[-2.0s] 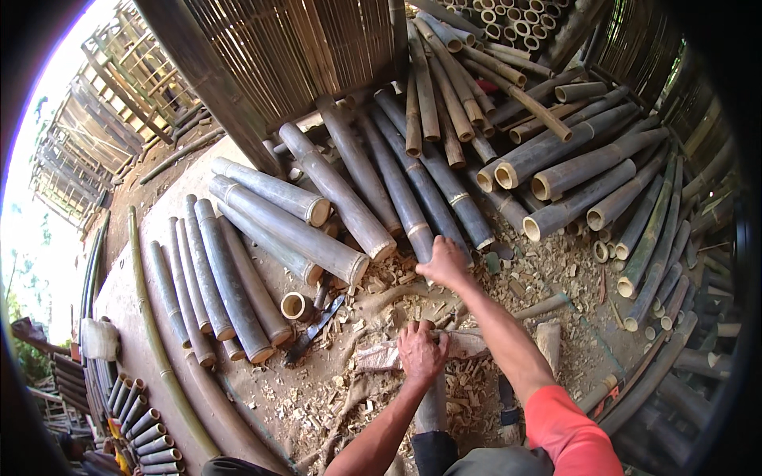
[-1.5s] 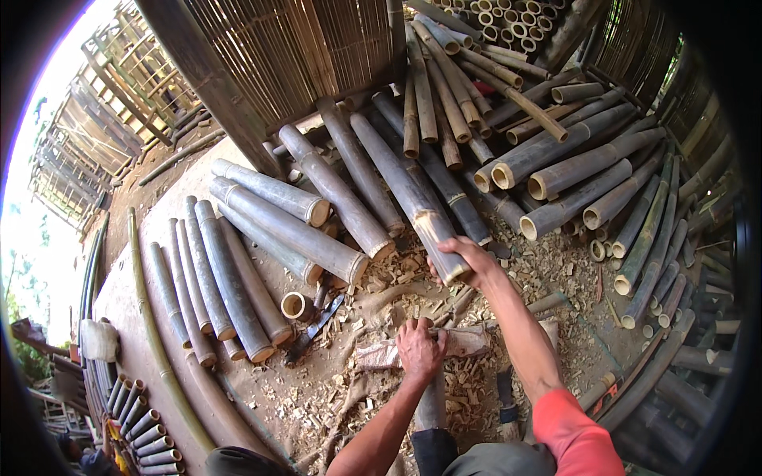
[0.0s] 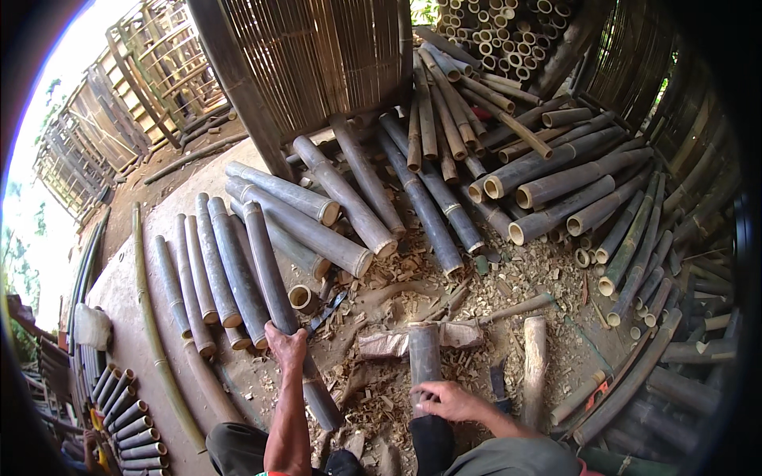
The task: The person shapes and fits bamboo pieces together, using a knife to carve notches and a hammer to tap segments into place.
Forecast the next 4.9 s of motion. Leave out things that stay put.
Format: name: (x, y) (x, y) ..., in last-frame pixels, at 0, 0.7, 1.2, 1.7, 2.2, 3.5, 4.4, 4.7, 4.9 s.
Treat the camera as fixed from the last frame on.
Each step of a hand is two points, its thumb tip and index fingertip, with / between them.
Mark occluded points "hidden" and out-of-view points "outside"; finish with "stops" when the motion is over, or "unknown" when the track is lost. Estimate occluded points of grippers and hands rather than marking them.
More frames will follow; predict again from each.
long purplish-brown bamboo tube: (281, 314) (293, 323) stops
blue-gray bamboo tube with pale ring: (436, 188) (436, 188) (436, 188) (435, 182) (433, 192) (448, 202) (446, 208) (472, 250) (460, 270)
left hand: (298, 330)/(275, 322) (446, 334)/(426, 317) (450, 334)/(428, 317) (447, 334)/(426, 321) (446, 335)/(425, 321) (446, 337)/(427, 322) (445, 336)/(424, 322) (448, 332)/(429, 322) (442, 318)/(421, 306)
right hand: (416, 407)/(412, 391) (472, 306)/(474, 306) (444, 259)/(461, 246) (464, 246)/(481, 232) (466, 258)/(482, 240) (431, 249)/(442, 243) (476, 274)/(484, 258) (501, 336)/(499, 327) (486, 394)/(493, 374)

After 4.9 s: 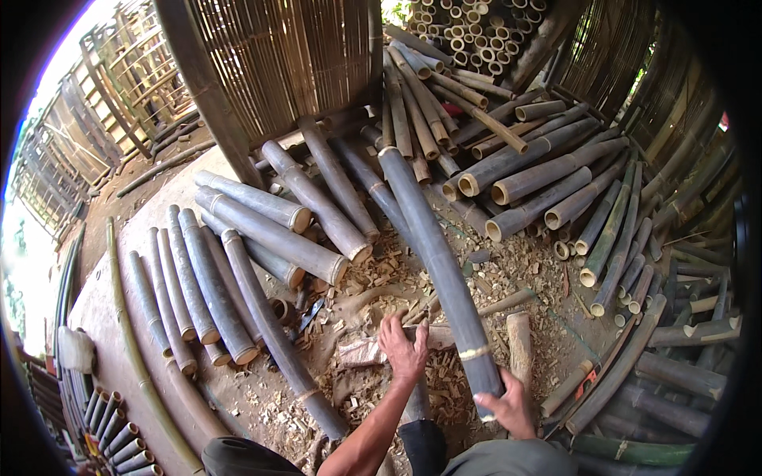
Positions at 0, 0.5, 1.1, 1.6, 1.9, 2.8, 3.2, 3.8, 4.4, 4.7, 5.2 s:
long purplish-brown bamboo tube: (273, 336) (273, 336) (273, 336) (273, 336) (273, 336) (273, 336) (282, 336) (276, 331) (301, 353) (252, 364) (261, 390)
blue-gray bamboo tube with pale ring: (444, 274) (335, 343) (327, 367) (335, 364) (368, 328) (619, 324) (602, 329) (605, 336) stops
left hand: (427, 321)/(405, 310) (346, 334)/(351, 319) (324, 356)/(324, 343) (339, 352)/(341, 346) (359, 348)/(364, 336) (257, 376)/(253, 371) (328, 382)/(308, 379) (303, 356)/(300, 344) (317, 374)/(320, 356) (278, 377)/(269, 368) (253, 369)/(255, 366)
right hand: (477, 396)/(483, 375) (476, 401)/(491, 372) (472, 427)/(475, 397) (461, 443)/(464, 412) (444, 452)/(449, 426) (572, 365)/(583, 371) (563, 359)/(572, 362) (458, 465)/(462, 464) (493, 399)/(499, 387) (486, 412)/(497, 387) (478, 394)/(493, 378)

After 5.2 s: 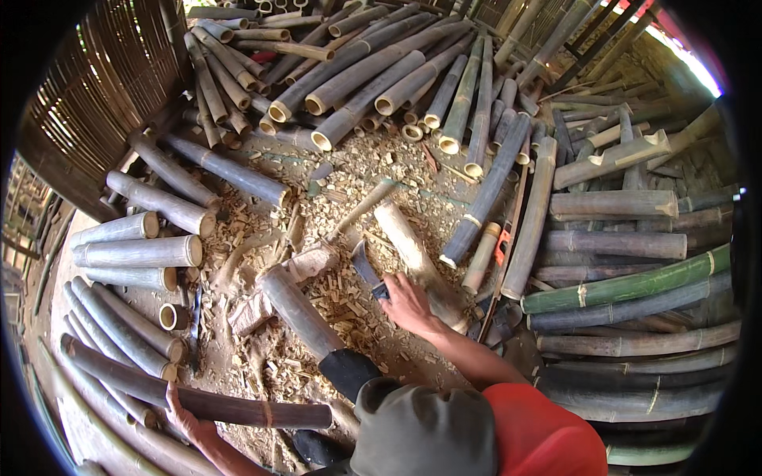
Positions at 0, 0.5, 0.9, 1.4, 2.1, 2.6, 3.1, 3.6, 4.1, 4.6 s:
long purplish-brown bamboo tube: (185, 401) (139, 440) (136, 430) (178, 388) (189, 321) (168, 255) (324, 266) (298, 253) (301, 248) (303, 243)
knife with dark handle: (195, 327) (195, 327) (202, 322) (246, 340) (323, 333) (339, 315) (286, 261) (275, 260) (270, 261) hidden
left hand: (168, 386)/(173, 383) (132, 431)/(131, 424) (149, 421)/(145, 419) (167, 375)/(172, 371) (180, 309)/(187, 302) (196, 269)/(183, 250) (344, 255)/(292, 208) (296, 225)/(270, 195) (302, 209)/(280, 185) (314, 216)/(291, 187)
right hand: (383, 302)/(389, 280) (292, 321)/(287, 310) (200, 359)/(198, 347) (254, 334)/(248, 323) (340, 355)/(330, 344) (350, 337)/(344, 332) (307, 315)/(296, 285) (299, 308)/(284, 273) (295, 302)/(283, 273) (315, 281)/(301, 270)

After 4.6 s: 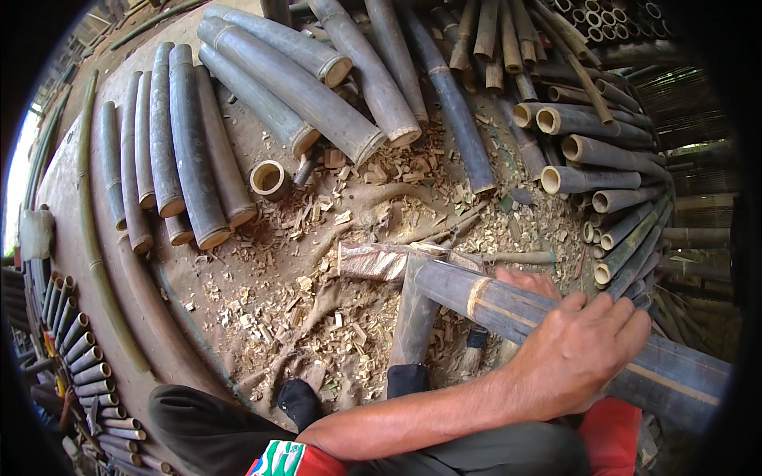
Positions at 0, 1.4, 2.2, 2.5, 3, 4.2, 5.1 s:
long purplish-brown bamboo tube: (560, 331) (248, 271) stops
knife with dark handle: hidden (413, 233) (409, 244) (402, 245) (392, 244) (406, 251) (383, 304)
pale wooden club mallet: hidden (516, 341) (566, 310) (575, 286) (681, 237) (499, 317) (546, 317)
left hand: (613, 357)/(628, 328) (380, 256)/(372, 242) (385, 244)/(357, 237) (377, 247)/(352, 236) (374, 247)/(340, 234) (389, 253)/(351, 242) (347, 308)/(346, 290)
right hand: (465, 301)/(463, 280) (492, 355)/(518, 351) (549, 351)/(549, 304) (552, 338)/(571, 270) (636, 273)/(655, 190) (479, 318)/(490, 273) (522, 337)/(527, 308)

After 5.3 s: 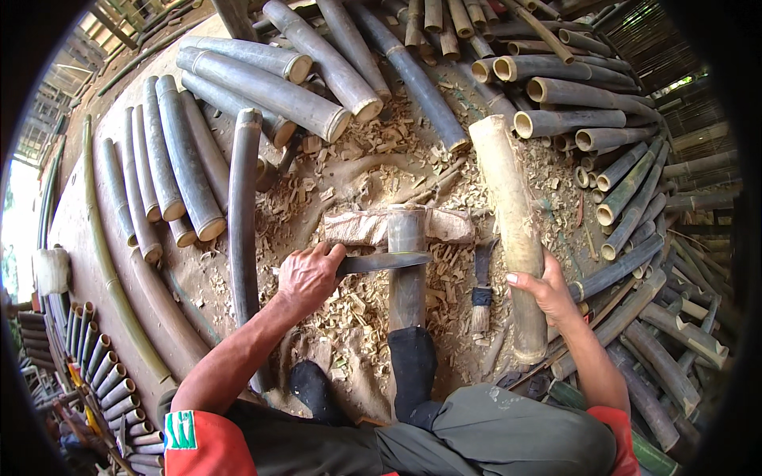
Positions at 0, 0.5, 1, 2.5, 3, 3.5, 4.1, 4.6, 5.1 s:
knife with dark handle: (374, 262) (374, 263) (373, 258) (372, 249) (371, 247) (386, 197) (387, 209) (380, 207) (389, 205)
pale wooden club mallet: (518, 234) (434, 321) (462, 258) (459, 245) (439, 288) (502, 196) (499, 203) (477, 197) (481, 158)
left hand: (338, 273)/(335, 255) (332, 261)/(333, 256) (333, 259)/(330, 256) (333, 250)/(330, 244) (331, 252)/(331, 241) (364, 208)/(338, 215) (367, 217)/(341, 217) (364, 216)/(335, 215) (367, 216)/(334, 213)
right hand: (512, 278)/(515, 246) (484, 304)/(483, 271) (486, 259)/(479, 241) (480, 251)/(472, 237) (479, 283)/(457, 253) (497, 267)/(507, 211) (495, 268)/(508, 205) (479, 276)/(496, 211) (475, 250)/(496, 191)

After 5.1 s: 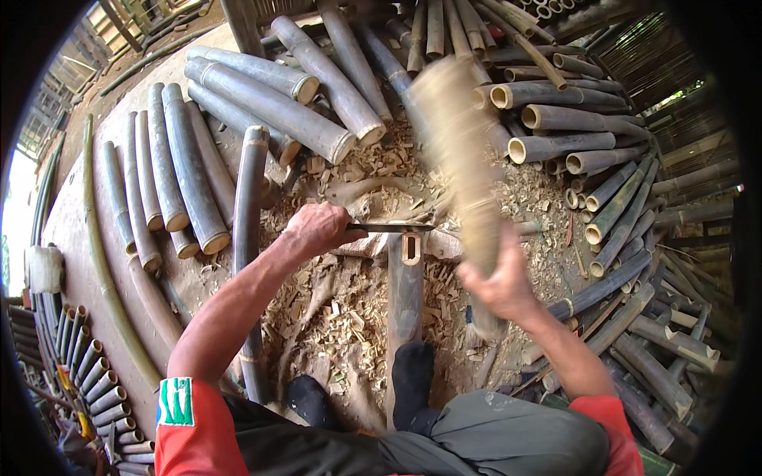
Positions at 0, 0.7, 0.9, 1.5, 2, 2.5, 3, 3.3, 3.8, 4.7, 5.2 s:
knife with dark handle: (382, 227) (366, 233) (377, 231) (363, 236) (372, 273) (369, 273) (367, 273) (370, 271) (365, 268) (355, 263) (342, 206)
pale wooden club mallet: (470, 184) (478, 152) (430, 196) (433, 231) (490, 236) (421, 282) (438, 322) (435, 328) (431, 299) (426, 274) (429, 190)
left hand: (361, 237)/(330, 234) (350, 242)/(320, 238) (361, 241)/(331, 236) (350, 249)/(329, 254) (341, 283)/(332, 268) (329, 277)/(323, 274) (326, 266)/(323, 269) (326, 265)/(323, 269) (322, 268)/(321, 264) (321, 262)/(319, 259) (346, 234)/(334, 231)
right hand: (465, 268)/(484, 214) (489, 208)/(493, 156) (457, 267)/(464, 232) (450, 282)/(456, 225) (485, 277)/(494, 238) (466, 308)/(457, 264) (468, 294)/(455, 277) (464, 289)/(460, 272) (466, 292)/(452, 271) (459, 278)/(444, 252) (475, 253)/(482, 204)

